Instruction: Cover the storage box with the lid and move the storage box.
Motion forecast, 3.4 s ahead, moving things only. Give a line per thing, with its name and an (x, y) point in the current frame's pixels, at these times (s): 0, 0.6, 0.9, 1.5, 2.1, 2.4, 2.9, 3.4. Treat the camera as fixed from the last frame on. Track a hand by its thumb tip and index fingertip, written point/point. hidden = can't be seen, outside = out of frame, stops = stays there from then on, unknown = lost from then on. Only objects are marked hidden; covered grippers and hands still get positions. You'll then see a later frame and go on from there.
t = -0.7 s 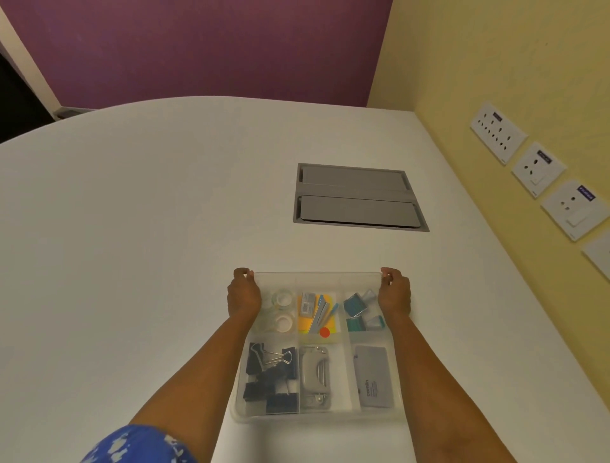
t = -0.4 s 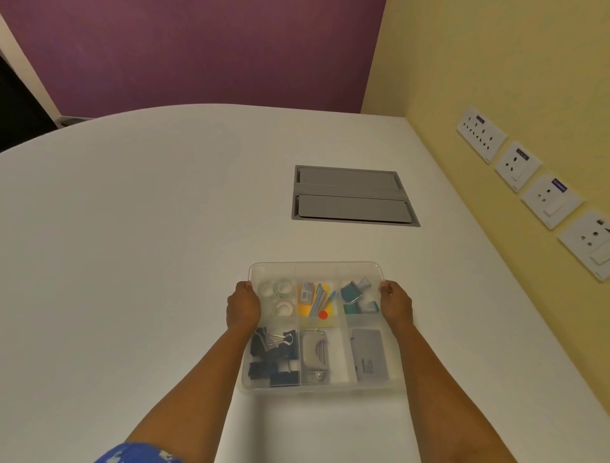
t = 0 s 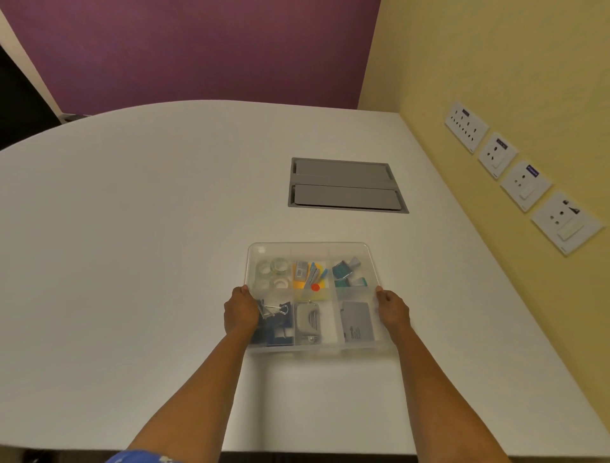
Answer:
left hand: (241, 287)/(244, 294) (234, 331)/(241, 338) (237, 329)/(241, 335) (273, 316)/(256, 293) (292, 284)/(277, 260) (294, 261)/(277, 242) (295, 259)/(279, 241) (294, 255)/(275, 239)
right hand: (381, 286)/(376, 301) (385, 325)/(382, 327) (386, 325)/(385, 324) (361, 316)/(372, 294) (326, 280)/(338, 259) (324, 256)/(334, 241) (324, 259)/(332, 240) (327, 249)/(336, 235)

